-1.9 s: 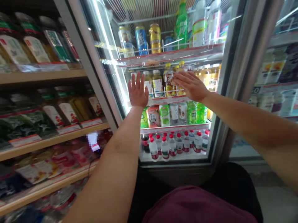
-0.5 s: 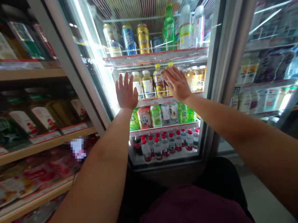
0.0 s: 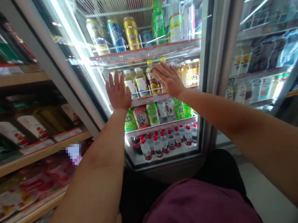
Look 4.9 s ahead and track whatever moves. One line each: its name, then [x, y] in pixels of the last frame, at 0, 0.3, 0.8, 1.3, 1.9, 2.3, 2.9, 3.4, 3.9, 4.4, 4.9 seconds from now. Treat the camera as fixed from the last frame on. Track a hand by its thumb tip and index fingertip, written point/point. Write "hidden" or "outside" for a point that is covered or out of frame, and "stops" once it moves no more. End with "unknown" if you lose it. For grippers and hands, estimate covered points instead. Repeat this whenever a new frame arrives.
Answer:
small brownish wiping cloth: [153, 70] [153, 63] [148, 79] [149, 74] [148, 70] [149, 71] [152, 62] [150, 65] [149, 72] [151, 65] [150, 63]
right hand: [160, 77]/[150, 69] [161, 73]/[151, 63] [156, 81]/[146, 74] [156, 80]/[145, 73] [156, 77]/[145, 69] [157, 77]/[147, 70] [159, 71]/[149, 63] [159, 72]/[148, 65] [156, 77]/[145, 71] [160, 73]/[147, 66] [158, 74]/[148, 66]

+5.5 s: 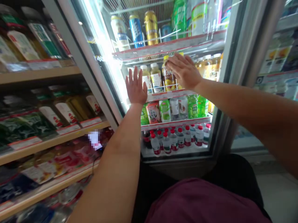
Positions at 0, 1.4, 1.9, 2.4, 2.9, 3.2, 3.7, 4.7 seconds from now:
small brownish wiping cloth: [168, 64] [172, 70] [170, 63] [189, 40] [180, 51] [181, 47] [177, 56] [168, 66]
right hand: [172, 71]/[164, 64] [179, 74]/[169, 68] [178, 68]/[167, 63] [192, 56]/[183, 43] [187, 62]/[178, 51] [185, 61]/[176, 50] [183, 66]/[173, 57] [177, 72]/[165, 66]

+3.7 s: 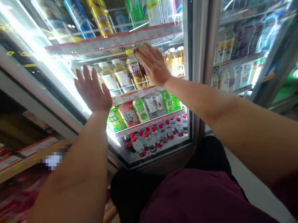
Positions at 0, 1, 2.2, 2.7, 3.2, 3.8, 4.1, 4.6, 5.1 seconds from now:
small brownish wiping cloth: [136, 52] [130, 64] [126, 58] [125, 50] [124, 68] [123, 60] [121, 73] [125, 73] [129, 72]
left hand: [107, 87]/[94, 70] [107, 87]/[94, 71] [107, 86]/[95, 71] [106, 86]/[95, 71] [106, 86]/[95, 72] [106, 84]/[95, 71] [108, 86]/[96, 72] [139, 85]/[134, 68] [128, 80]/[134, 76]
right hand: [146, 64]/[134, 54] [142, 71]/[126, 64] [138, 68]/[121, 61] [139, 65]/[121, 54] [137, 73]/[119, 66] [136, 71]/[120, 64] [133, 81]/[115, 75] [128, 74]/[117, 57] [153, 80]/[145, 64]

